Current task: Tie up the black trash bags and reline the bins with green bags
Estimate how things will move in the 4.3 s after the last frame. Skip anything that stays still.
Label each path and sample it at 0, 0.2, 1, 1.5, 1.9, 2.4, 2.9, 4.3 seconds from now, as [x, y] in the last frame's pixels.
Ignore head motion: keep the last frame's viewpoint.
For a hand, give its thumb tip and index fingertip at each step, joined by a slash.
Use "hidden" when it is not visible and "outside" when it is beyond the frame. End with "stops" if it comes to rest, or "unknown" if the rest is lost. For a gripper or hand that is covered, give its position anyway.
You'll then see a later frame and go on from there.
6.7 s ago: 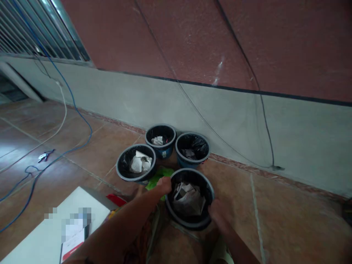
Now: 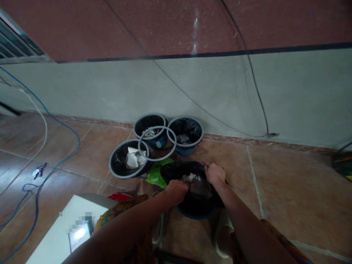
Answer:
black trash bag with red drawstring: [194, 186] [193, 187] [198, 191] [198, 193] [199, 193] [197, 196] stops
left hand: [184, 193]/[184, 195] [185, 194]/[184, 195] [189, 202]/[188, 201] [185, 191]/[185, 191] [187, 206]/[187, 206] [198, 180]/[196, 184] [192, 166]/[193, 169] [196, 168]/[196, 177]
right hand: [206, 167]/[205, 168] [205, 165]/[204, 167] [214, 161]/[212, 162] [214, 158]/[215, 162] [212, 159]/[212, 165] [213, 165]/[211, 168] [224, 155]/[214, 158] [208, 194]/[211, 196]

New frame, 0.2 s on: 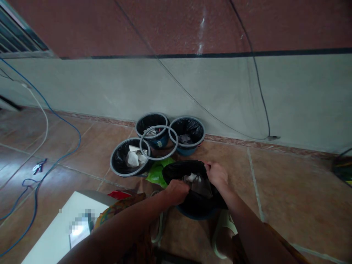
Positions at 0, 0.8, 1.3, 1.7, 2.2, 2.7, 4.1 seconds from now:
black trash bag with red drawstring: [194, 186] [198, 191] [199, 192] [199, 192] [198, 195] stops
left hand: [186, 193]/[184, 194] [189, 201]/[188, 200] [185, 191]/[186, 190] [187, 205]/[187, 205] [200, 179]/[197, 184] [194, 165]/[196, 169] [197, 167]/[196, 176]
right hand: [206, 165]/[205, 167] [217, 161]/[214, 162] [216, 158]/[216, 162] [214, 159]/[213, 165] [215, 165]/[212, 168] [226, 155]/[216, 158] [209, 193]/[212, 196]

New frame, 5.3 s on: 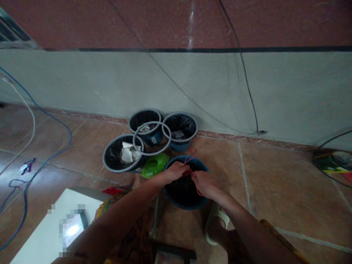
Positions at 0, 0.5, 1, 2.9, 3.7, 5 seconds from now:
left hand: [191, 168]/[191, 175] [186, 172]/[190, 175] [188, 169]/[191, 169] [189, 161]/[187, 168] [189, 169]/[189, 171] [184, 169]/[189, 169]

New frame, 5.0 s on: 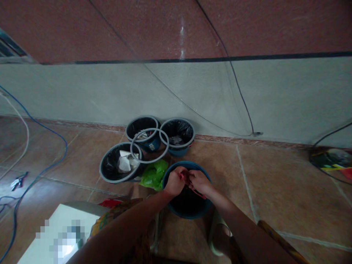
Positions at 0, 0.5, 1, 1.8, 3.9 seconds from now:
black trash bag with red drawstring: [188, 197] [187, 198] [188, 196] [188, 193] [198, 147]
blue plastic bin: [188, 192] [188, 192] [188, 192] [188, 192] [187, 177]
left hand: [184, 176]/[189, 175] [186, 179]/[189, 180] [187, 179]/[188, 181] [183, 191]/[185, 180] [196, 168]/[197, 163]

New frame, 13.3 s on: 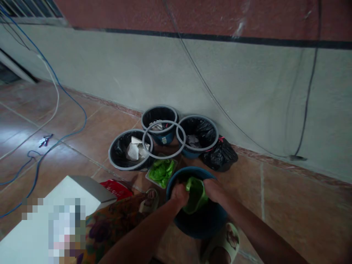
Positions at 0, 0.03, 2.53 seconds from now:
right hand: [203, 186]/[200, 188] [203, 185]/[199, 185] [214, 182]/[208, 180]

